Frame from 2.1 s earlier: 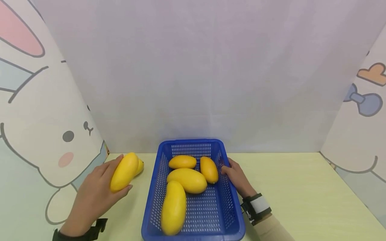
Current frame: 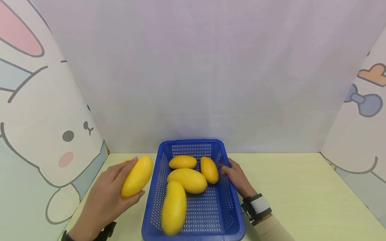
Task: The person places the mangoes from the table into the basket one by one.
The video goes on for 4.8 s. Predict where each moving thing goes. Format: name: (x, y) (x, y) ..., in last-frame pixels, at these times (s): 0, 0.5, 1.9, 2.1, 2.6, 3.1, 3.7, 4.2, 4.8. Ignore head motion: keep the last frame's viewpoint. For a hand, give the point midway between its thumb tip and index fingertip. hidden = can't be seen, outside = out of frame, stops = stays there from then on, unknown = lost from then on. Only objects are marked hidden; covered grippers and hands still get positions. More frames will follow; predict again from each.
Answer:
large yellow mango: (137, 177) (141, 179) (154, 185) (155, 187) (165, 194) (171, 197) (176, 202) (178, 203) (175, 200)
left hand: (145, 175) (146, 178) (161, 183) (162, 184) (172, 192) (177, 196) (182, 200) (183, 201) (181, 199)

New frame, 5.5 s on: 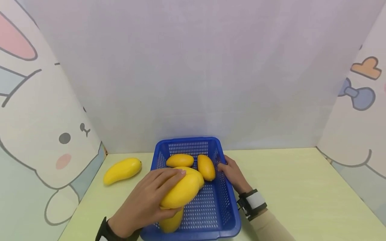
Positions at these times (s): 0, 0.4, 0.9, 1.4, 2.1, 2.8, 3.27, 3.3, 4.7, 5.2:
large yellow mango: (180, 191) (187, 190) (193, 188) (198, 188) (201, 186) (205, 184) (208, 183) (208, 183) (212, 191) (210, 196)
left hand: (186, 190) (192, 189) (199, 188) (202, 188) (206, 186) (210, 184) (213, 183) (213, 182) (217, 190) (215, 195)

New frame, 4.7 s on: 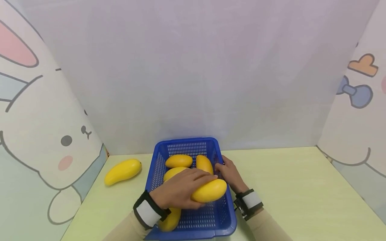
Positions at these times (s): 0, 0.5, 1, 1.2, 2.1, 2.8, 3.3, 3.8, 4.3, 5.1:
large yellow mango: (208, 191) (207, 195) (209, 202) (209, 202) stops
left hand: (214, 190) (211, 195) (212, 199) (212, 200) (214, 206) stops

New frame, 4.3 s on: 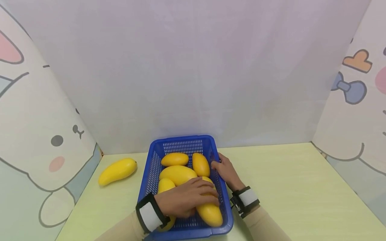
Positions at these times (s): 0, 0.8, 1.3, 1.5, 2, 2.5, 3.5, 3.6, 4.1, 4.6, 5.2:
left hand: (211, 204) (210, 205) (207, 207) (207, 208) (208, 207) (208, 205) (207, 208) (207, 209) (207, 209) (210, 205) (218, 195)

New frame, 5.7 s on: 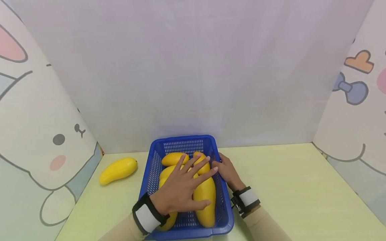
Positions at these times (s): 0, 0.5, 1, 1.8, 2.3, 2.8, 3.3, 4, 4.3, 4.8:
left hand: (216, 184) (211, 174) (203, 168) (191, 164) (181, 162) (177, 162) (171, 160) (155, 154) (151, 153) (142, 150)

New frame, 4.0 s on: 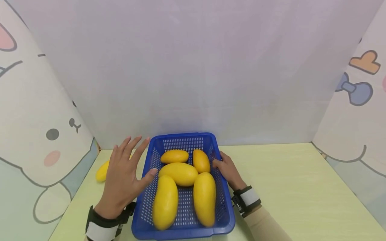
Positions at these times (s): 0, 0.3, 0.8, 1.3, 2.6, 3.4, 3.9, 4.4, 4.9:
left hand: (155, 153) (151, 152) (142, 149) (135, 145) (130, 146) (130, 149) stops

